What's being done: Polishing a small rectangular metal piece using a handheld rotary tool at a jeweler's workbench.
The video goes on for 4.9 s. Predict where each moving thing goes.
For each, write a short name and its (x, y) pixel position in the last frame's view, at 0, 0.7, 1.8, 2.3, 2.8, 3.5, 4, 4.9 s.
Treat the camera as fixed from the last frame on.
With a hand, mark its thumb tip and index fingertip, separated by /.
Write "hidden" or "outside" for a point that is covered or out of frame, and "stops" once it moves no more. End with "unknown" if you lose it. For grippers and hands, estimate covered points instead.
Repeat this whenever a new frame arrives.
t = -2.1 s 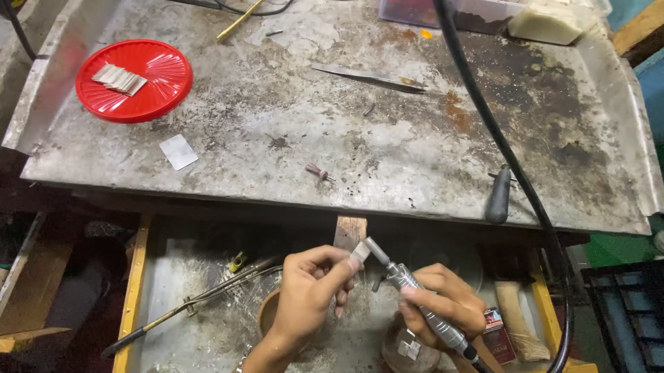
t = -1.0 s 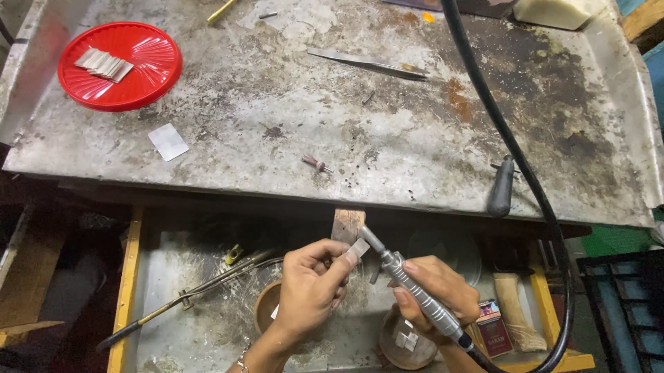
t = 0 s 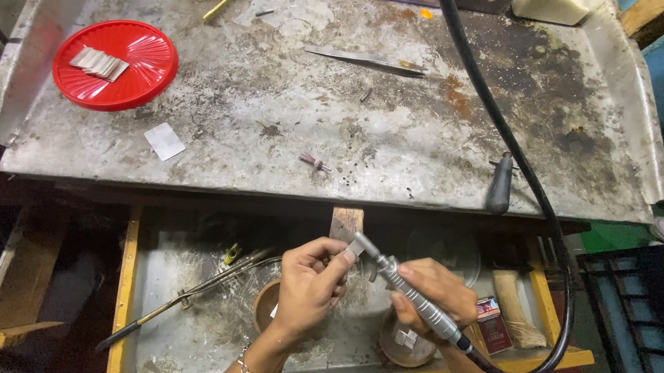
right hand: (393, 293)/(402, 271) (381, 287)/(389, 266) (383, 297)/(391, 272) (389, 289)/(394, 268) (405, 294)/(414, 272) (386, 292)/(392, 274) (388, 300)/(393, 273) (382, 298)/(389, 274)

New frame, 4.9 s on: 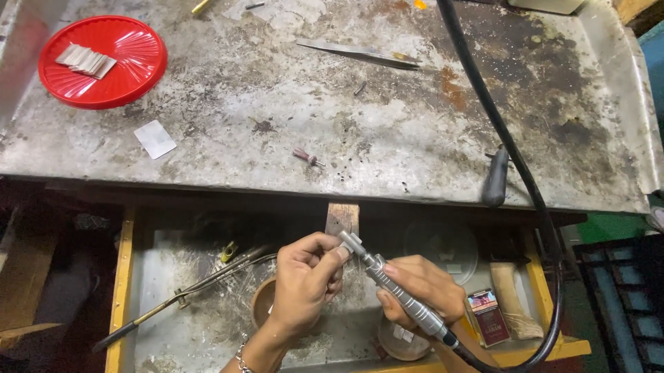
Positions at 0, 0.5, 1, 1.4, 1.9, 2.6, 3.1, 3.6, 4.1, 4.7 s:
silver rotary tool handpiece: (399, 294) (405, 291) (397, 296) (406, 290) (400, 294) (403, 284) (406, 284) (409, 282) (407, 292) (395, 295)
right hand: (379, 292)/(385, 269) (383, 290)/(391, 269) (377, 299)/(386, 272) (384, 292)/(392, 269) (380, 297)/(386, 269) (381, 277)/(386, 257) (385, 275)/(391, 257) (389, 274)/(394, 258) (388, 288)/(393, 268) (374, 288)/(381, 269)

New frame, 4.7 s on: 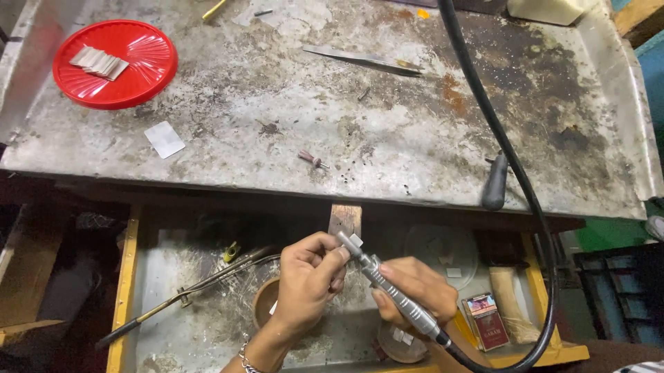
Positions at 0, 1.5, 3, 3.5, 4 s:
silver rotary tool handpiece: (395, 294) (416, 287) (404, 296) (394, 297) (395, 297)
right hand: (375, 288)/(382, 268) (395, 285)/(405, 265) (385, 292)/(392, 275) (375, 293)/(382, 274) (375, 294)/(383, 275)

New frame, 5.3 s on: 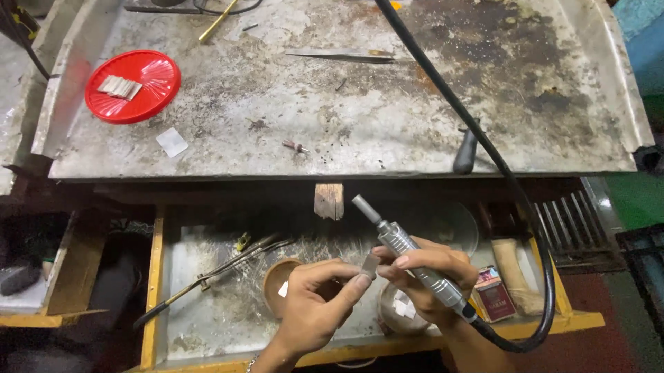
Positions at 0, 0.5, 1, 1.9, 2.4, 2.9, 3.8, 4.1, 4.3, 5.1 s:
silver rotary tool handpiece: (417, 262) (418, 276) (425, 281) (421, 278) (432, 274) (425, 285) (411, 283) (466, 270) (474, 265) (625, 267)
small rectangular metal piece: (369, 266) (368, 269) (376, 285) (370, 282) (368, 282) (372, 287) (367, 277) (376, 282) (398, 288) hidden
left hand: (369, 277)/(370, 279) (359, 286)/(360, 266) (365, 289)/(364, 282) (362, 289)/(360, 270) (361, 285)/(361, 274) (364, 298)/(371, 279) (363, 284)/(366, 278) (373, 286)/(372, 284) (392, 299)/(393, 293) (426, 245)/(431, 228)
right hand: (380, 274)/(399, 268) (381, 276)/(394, 269) (393, 285)/(403, 272) (387, 291)/(405, 275) (395, 288)/(418, 277) (384, 294)/(409, 291) (371, 283)/(387, 280) (445, 280)/(451, 272) (450, 274)/(459, 269) (651, 290)/(652, 251)

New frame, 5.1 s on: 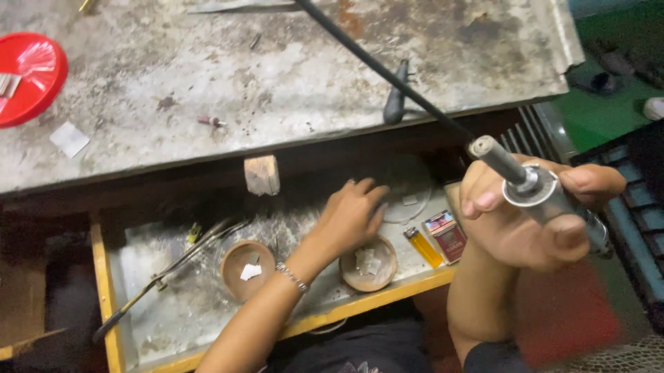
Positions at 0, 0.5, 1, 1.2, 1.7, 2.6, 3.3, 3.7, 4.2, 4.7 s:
silver rotary tool handpiece: (550, 204) (537, 198) (487, 192) (462, 194) (392, 226) (317, 211) (321, 221) (314, 211) (322, 219) (304, 229)
small rectangular metal piece: hidden hidden hidden hidden (351, 216) (269, 214) (273, 213) (269, 208) (265, 184) (262, 190)
left hand: (382, 208)/(385, 189) (357, 205)/(370, 200) (384, 210)/(401, 195) (398, 232)/(410, 226) (340, 216)/(341, 212) (258, 219)/(267, 209) (272, 217)/(277, 223) (266, 214)/(272, 215) (260, 188)/(270, 201) (258, 189)/(267, 202)
right hand: (575, 223)/(573, 184) (537, 210)/(541, 176) (479, 189)/(497, 168) (447, 184)/(466, 160) (357, 228)/(365, 224) (282, 221)/(291, 210) (290, 234)/(286, 225) (283, 213)/(279, 209) (303, 226)/(295, 210) (291, 233)/(268, 221)

